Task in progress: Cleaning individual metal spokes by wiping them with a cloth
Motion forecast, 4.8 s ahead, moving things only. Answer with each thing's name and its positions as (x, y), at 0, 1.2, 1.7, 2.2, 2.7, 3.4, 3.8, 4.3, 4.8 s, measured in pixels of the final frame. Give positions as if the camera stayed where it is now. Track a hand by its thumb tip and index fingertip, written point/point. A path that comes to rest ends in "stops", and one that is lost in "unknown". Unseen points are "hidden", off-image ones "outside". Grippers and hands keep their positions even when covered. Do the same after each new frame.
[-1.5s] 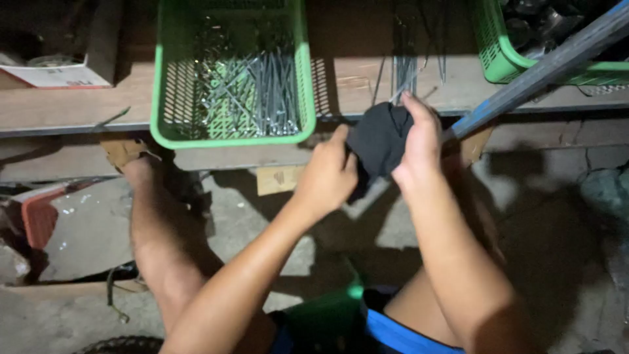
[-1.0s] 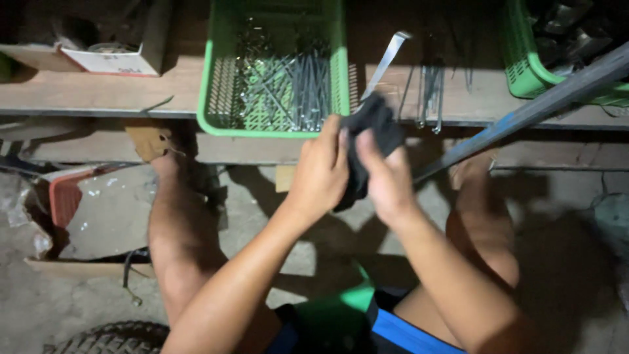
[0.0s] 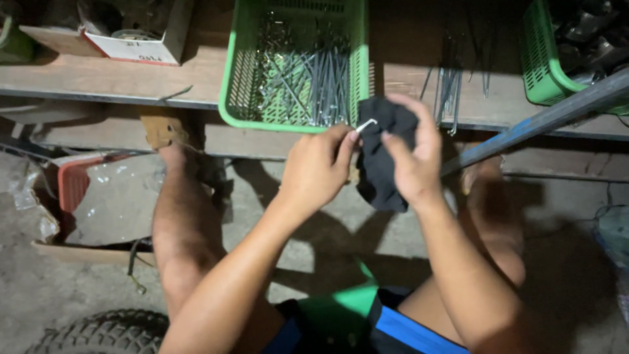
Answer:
black cloth: (384, 152) (369, 166) (366, 209) (385, 201) (383, 168) (383, 174) (377, 196) (373, 169) (378, 191)
metal spoke with a hooked end: (352, 135) (345, 148) (357, 151) (343, 164) (353, 145) (352, 140) (347, 148) (346, 155) (343, 145)
left hand: (353, 139)/(355, 146) (339, 151)/(336, 148) (355, 141)/(329, 164) (338, 148)/(328, 148) (338, 156)/(339, 152) (338, 146)/(338, 154) (356, 154)/(333, 152) (336, 160)/(334, 156) (355, 146)/(342, 147)
right hand: (384, 139)/(390, 97) (361, 144)/(372, 147) (392, 144)/(383, 164) (367, 171)/(368, 179) (385, 126)/(387, 145) (390, 116)/(385, 131) (400, 129)/(386, 147) (366, 145)/(377, 155) (392, 125)/(386, 162)

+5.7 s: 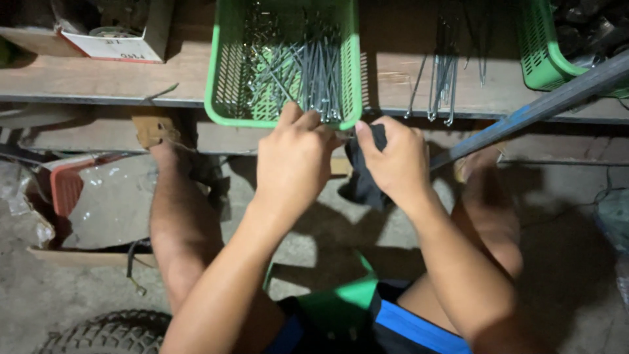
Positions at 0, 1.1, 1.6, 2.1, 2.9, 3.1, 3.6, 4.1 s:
black cloth: (365, 172) (360, 174) (363, 163) (361, 177) (383, 167) (351, 162) (385, 163) (353, 198)
metal spoke with a hooked end: (342, 138) (333, 143) (334, 140) (339, 134) (348, 123) (350, 123) (356, 121) (356, 130)
left hand: (336, 144)/(328, 139) (353, 141)/(339, 152) (344, 138)/(334, 153) (343, 127)/(336, 130) (323, 117)/(316, 132) (341, 132)/(334, 135) (338, 115)/(325, 131) (344, 123)/(331, 136)
right hand: (358, 126)/(368, 136) (363, 127)/(357, 121) (351, 163)/(349, 132) (357, 153)/(350, 108) (386, 131)/(374, 121) (354, 149)/(344, 125) (391, 124)/(380, 114) (377, 131)/(364, 122)

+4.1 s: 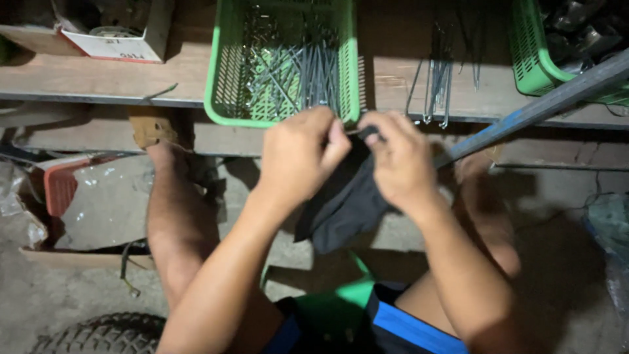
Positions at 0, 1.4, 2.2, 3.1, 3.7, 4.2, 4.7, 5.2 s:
black cloth: (349, 199) (383, 172) (435, 139) (390, 149) (418, 129) (353, 170) (330, 188) (376, 210)
metal spoke with a hooked end: (352, 132) (351, 124) (332, 101) (350, 131) (335, 80) (323, 110) (319, 106) (379, 158)
left hand: (340, 125)/(328, 137) (312, 117)/(304, 134) (303, 129)/(301, 130) (327, 146)/(320, 146) (296, 115)/(295, 118) (307, 110)/(298, 115) (324, 109)/(316, 91) (376, 165)/(376, 147)
right hand: (372, 134)/(359, 125) (403, 120)/(393, 115) (464, 109)/(460, 94) (398, 112)/(395, 106) (449, 87)/(449, 85) (354, 117)/(348, 102) (323, 131)/(329, 103) (373, 172)/(376, 152)

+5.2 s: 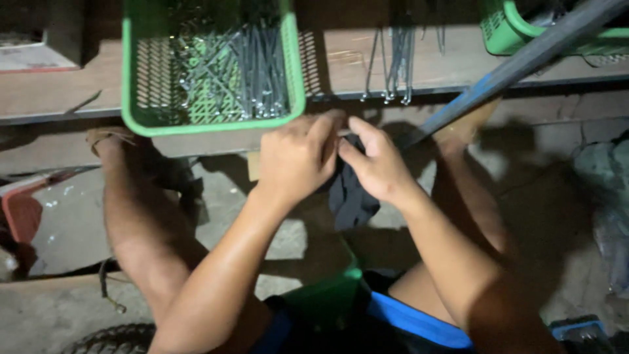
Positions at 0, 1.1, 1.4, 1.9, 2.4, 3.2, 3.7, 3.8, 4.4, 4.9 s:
black cloth: (349, 189) (357, 176) (350, 177) (390, 133) (391, 125) (394, 133) (398, 131) (398, 131) (400, 131) (369, 148)
metal spoke with a hooked end: (343, 133) (365, 104) (360, 89) (360, 94) (367, 103) (377, 113) (381, 113) (381, 113) (379, 117) (375, 107)
left hand: (338, 142)/(336, 122) (358, 121)/(348, 128) (357, 110)/(362, 109) (340, 115)/(353, 126) (342, 127)/(346, 122) (349, 134)/(350, 131) (346, 133)/(351, 138) (346, 135)/(352, 140) (347, 134)/(351, 140) (351, 133)/(349, 134)
right hand: (340, 148)/(343, 124) (356, 127)/(356, 121) (350, 133)/(351, 126) (410, 91)/(420, 70) (419, 90)/(427, 54) (421, 84)/(427, 62) (424, 95)/(426, 55) (424, 98)/(427, 54) (426, 94)/(426, 59) (388, 102)/(367, 86)

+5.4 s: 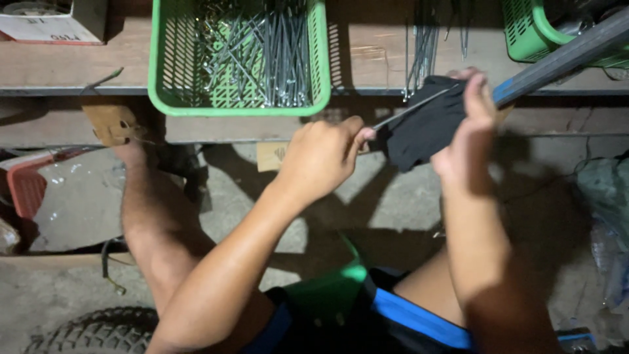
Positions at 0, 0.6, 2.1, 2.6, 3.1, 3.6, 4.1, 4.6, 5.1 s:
black cloth: (426, 125) (367, 165) (383, 167) (366, 157) (357, 164) (378, 160) (368, 167) (402, 117) (365, 165)
metal spoke with a hooked end: (404, 112) (393, 90) (397, 97) (389, 96) (387, 104) (389, 114) (386, 113) (376, 99) (380, 126)
left hand: (367, 135)/(356, 146) (359, 129)/(349, 144) (367, 133)/(354, 146) (362, 129)/(353, 133) (362, 119)/(358, 147) (362, 122)/(362, 156) (367, 123)/(367, 156) (360, 116)/(358, 151) (369, 126)/(363, 159)
right hand: (483, 76)/(458, 73) (386, 113)/(359, 101) (394, 102)/(374, 104) (368, 110)/(422, 65) (360, 150)/(358, 104) (390, 100)/(395, 93) (388, 106)/(387, 100) (380, 106)/(400, 73) (359, 122)/(370, 120)

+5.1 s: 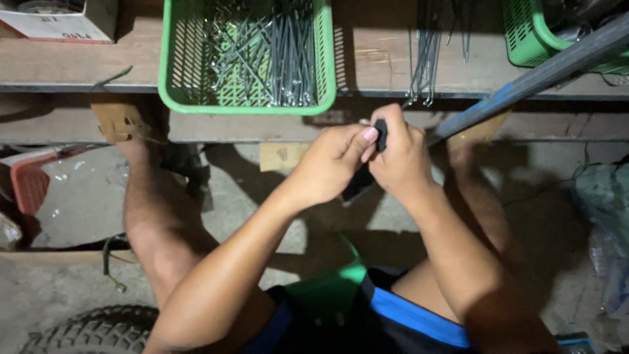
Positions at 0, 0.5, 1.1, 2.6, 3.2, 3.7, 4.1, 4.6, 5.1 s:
black cloth: (366, 169) (373, 160) (443, 129) (403, 140) (402, 129) (405, 130) (397, 129) (362, 159) (369, 164)
metal spoke with a hooked end: (381, 131) (391, 124) (382, 105) (401, 118) (399, 125) (399, 121) (372, 109) (360, 121) (369, 123)
left hand: (371, 130)/(365, 163) (362, 128)/(353, 159) (356, 117)/(343, 145) (375, 149)/(359, 146) (369, 148)/(364, 173) (367, 138)/(371, 167) (354, 124)/(363, 141) (359, 122)/(342, 146) (366, 127)/(373, 115)
right hand: (360, 126)/(371, 124) (390, 113)/(397, 114) (472, 83)/(485, 72) (462, 79)/(435, 86) (452, 84)/(436, 97) (452, 81)/(438, 89) (445, 79)/(424, 64) (357, 141)/(352, 131) (377, 125)/(368, 122)

